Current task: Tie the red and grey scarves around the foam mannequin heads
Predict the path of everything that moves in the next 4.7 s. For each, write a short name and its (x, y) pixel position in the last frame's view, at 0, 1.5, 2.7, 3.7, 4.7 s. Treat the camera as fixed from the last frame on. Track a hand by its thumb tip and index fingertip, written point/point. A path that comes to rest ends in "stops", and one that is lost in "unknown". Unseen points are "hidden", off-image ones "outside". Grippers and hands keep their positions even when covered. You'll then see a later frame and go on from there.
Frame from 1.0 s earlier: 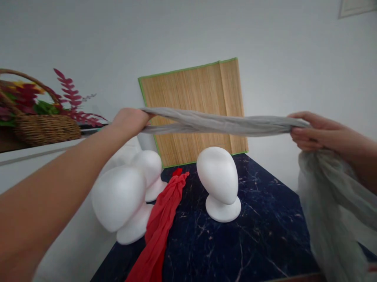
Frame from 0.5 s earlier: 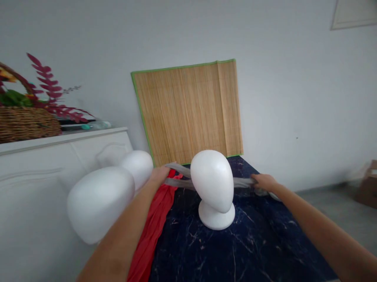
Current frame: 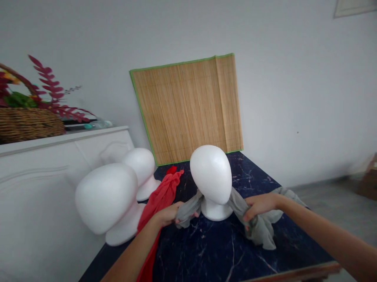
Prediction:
grey scarf: (250, 218) (261, 236) (253, 237) (242, 233) (217, 231)
left hand: (192, 213)/(194, 217) (205, 222)/(209, 218) (211, 215)/(212, 213) (204, 215)/(207, 216) (179, 274)/outside
right hand: (247, 222)/(248, 229) (213, 219)/(209, 218) (220, 223)/(220, 222) (225, 216)/(226, 208) (237, 203)/(235, 199)

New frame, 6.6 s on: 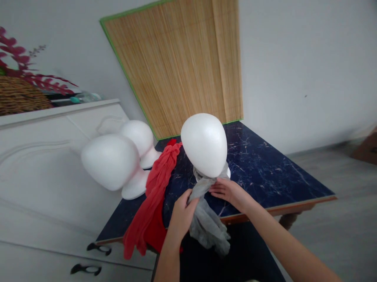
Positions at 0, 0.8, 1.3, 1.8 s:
grey scarf: (204, 208) (226, 203) (228, 199) hidden
white foam mannequin head: (205, 147) (205, 147) (208, 139) hidden
left hand: (198, 197)/(201, 195) (203, 198)/(204, 193) (200, 161)/(204, 153) (240, 156)/(236, 144)
right hand: (216, 180)/(213, 185) (228, 175)/(231, 180) (211, 169)/(214, 147) unknown

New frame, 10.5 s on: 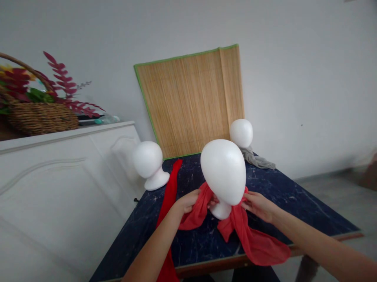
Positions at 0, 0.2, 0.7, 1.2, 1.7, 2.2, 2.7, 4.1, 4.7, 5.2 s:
coral red scarf: (237, 219) (233, 223) (220, 222) (219, 219) (219, 218) (217, 231) (215, 224) (218, 228) (219, 226) (222, 222)
left hand: (213, 199)/(216, 201) (215, 204)/(217, 202) (215, 212)/(218, 200) (221, 208)/(222, 191) (224, 208)/(226, 201) (223, 204)/(225, 200) (225, 208)/(227, 200) unknown
right hand: (238, 193)/(238, 195) (237, 198)/(239, 199) (229, 203)/(231, 200) (221, 202)/(225, 193) (226, 204)/(229, 204) (217, 218)/(225, 226) (223, 212)/(227, 215) (227, 211)/(228, 207) (230, 207)/(232, 202) (233, 208)/(232, 203)

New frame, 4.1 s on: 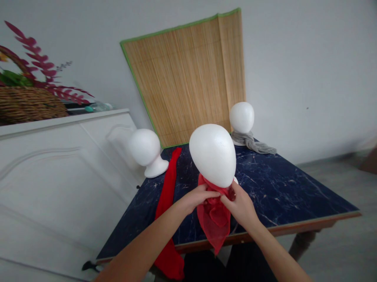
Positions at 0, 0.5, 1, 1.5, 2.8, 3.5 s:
coral red scarf: (214, 210) (216, 208) (219, 205) (220, 208) (246, 202) (258, 168)
white foam mannequin head: (213, 156) (213, 156) (213, 156) (213, 156) (250, 135) (262, 123)
right hand: (224, 194)/(225, 190) (227, 191)/(229, 186) (230, 191)/(229, 187) (229, 190)/(229, 186) (241, 170)/(248, 155) (256, 144)/(264, 136)

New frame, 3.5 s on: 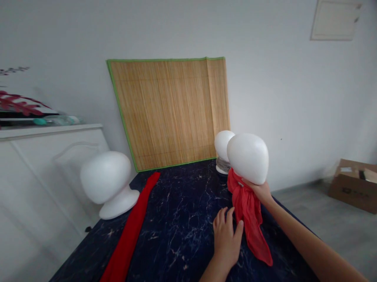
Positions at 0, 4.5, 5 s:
coral red scarf: (246, 208) (244, 198) (244, 198)
bright red scarf: (130, 233) (130, 231) outside
left hand: (240, 221)/(235, 208) (137, 167)/(137, 168) (118, 236)/(136, 210)

